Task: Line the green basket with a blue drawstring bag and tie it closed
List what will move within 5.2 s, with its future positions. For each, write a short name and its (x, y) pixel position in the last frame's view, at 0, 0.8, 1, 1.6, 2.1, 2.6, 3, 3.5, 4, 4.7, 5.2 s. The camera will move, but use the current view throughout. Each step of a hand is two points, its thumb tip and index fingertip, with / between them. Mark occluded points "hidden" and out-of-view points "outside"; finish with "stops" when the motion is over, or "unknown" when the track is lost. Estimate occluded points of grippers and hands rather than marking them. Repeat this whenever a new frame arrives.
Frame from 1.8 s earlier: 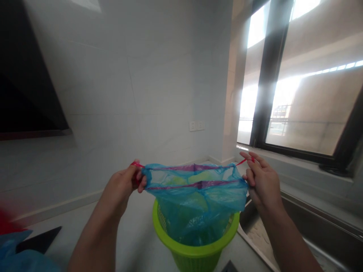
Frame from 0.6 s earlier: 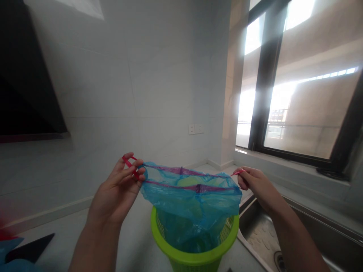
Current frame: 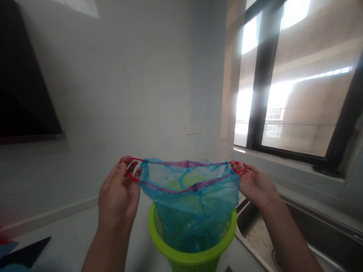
blue drawstring bag: (191, 201) (200, 217) (204, 222) (204, 226) (199, 222) (200, 220) (200, 219) (197, 216) (192, 202) (190, 211) (198, 214)
left hand: (127, 163)/(128, 160) (179, 177)/(185, 168) (201, 193)/(209, 189) (206, 194)/(200, 190) (201, 190)/(196, 190) (202, 190)/(198, 185) (203, 193)/(203, 192) (197, 187)/(198, 186) (172, 174)/(164, 172) (163, 176)/(155, 170) (186, 187)/(182, 183)
right hand: (240, 166)/(238, 160) (231, 168)/(232, 176) (211, 179)/(208, 189) (203, 188)/(206, 209) (202, 189)/(201, 185) (204, 196)/(209, 193) (209, 191)/(201, 195) (203, 189)/(199, 195) (222, 179)/(220, 181) (217, 183)/(220, 179) (205, 201)/(199, 185)

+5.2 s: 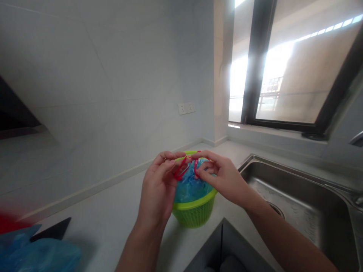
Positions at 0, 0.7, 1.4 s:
left hand: (177, 161)/(173, 158) (195, 169)/(194, 163) (198, 156)/(198, 166)
right hand: (197, 171)/(190, 159) (199, 167)/(193, 157) (215, 161)/(211, 152)

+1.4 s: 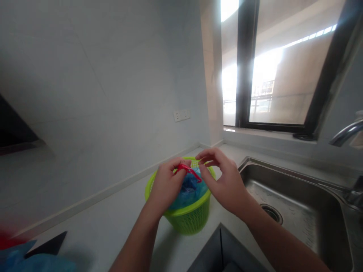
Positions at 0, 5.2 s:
right hand: (202, 168)/(198, 160) outside

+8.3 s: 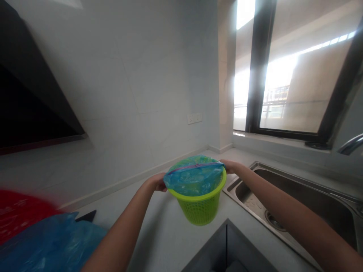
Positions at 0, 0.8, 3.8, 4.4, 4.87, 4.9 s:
blue drawstring bag: (195, 176) (197, 179) (195, 186) (195, 184) (198, 183) (198, 183)
right hand: (213, 165)/(213, 167) (231, 190)/(229, 189) (227, 188)/(226, 200) (223, 182)/(231, 190) (228, 172)/(237, 179) (227, 172)/(236, 179)

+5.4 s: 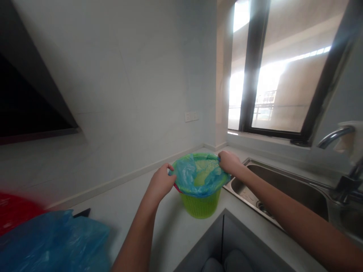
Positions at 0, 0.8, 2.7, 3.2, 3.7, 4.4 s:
left hand: (172, 178)/(173, 173) (181, 170)/(178, 172) (170, 164)/(168, 167) (186, 170)/(186, 171) (185, 170)/(183, 171) (180, 167)/(178, 164)
right hand: (222, 164)/(220, 164) (226, 175)/(227, 183) (238, 163)/(237, 158) (233, 186)/(235, 189) (229, 177)/(232, 179) (231, 167)/(231, 162)

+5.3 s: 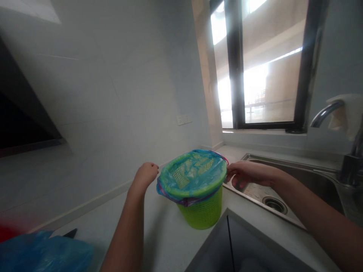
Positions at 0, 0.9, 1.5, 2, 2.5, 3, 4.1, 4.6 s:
blue drawstring bag: (192, 176) (194, 174) (199, 173) (199, 174) (199, 174) (195, 173) (207, 161) (206, 164)
left hand: (161, 169)/(160, 171) (173, 171)/(172, 172) (181, 171)/(183, 169) (180, 173)/(181, 175) (180, 173)/(181, 175) (166, 161)/(168, 161) (161, 156)/(160, 141) (172, 161)/(167, 156)
right hand: (225, 168)/(225, 176) (227, 164)/(235, 166) (227, 153)/(233, 159) (230, 149)/(228, 150) (233, 147)/(228, 146) (230, 150)/(226, 153) (246, 138)/(247, 136) (245, 141)/(251, 136)

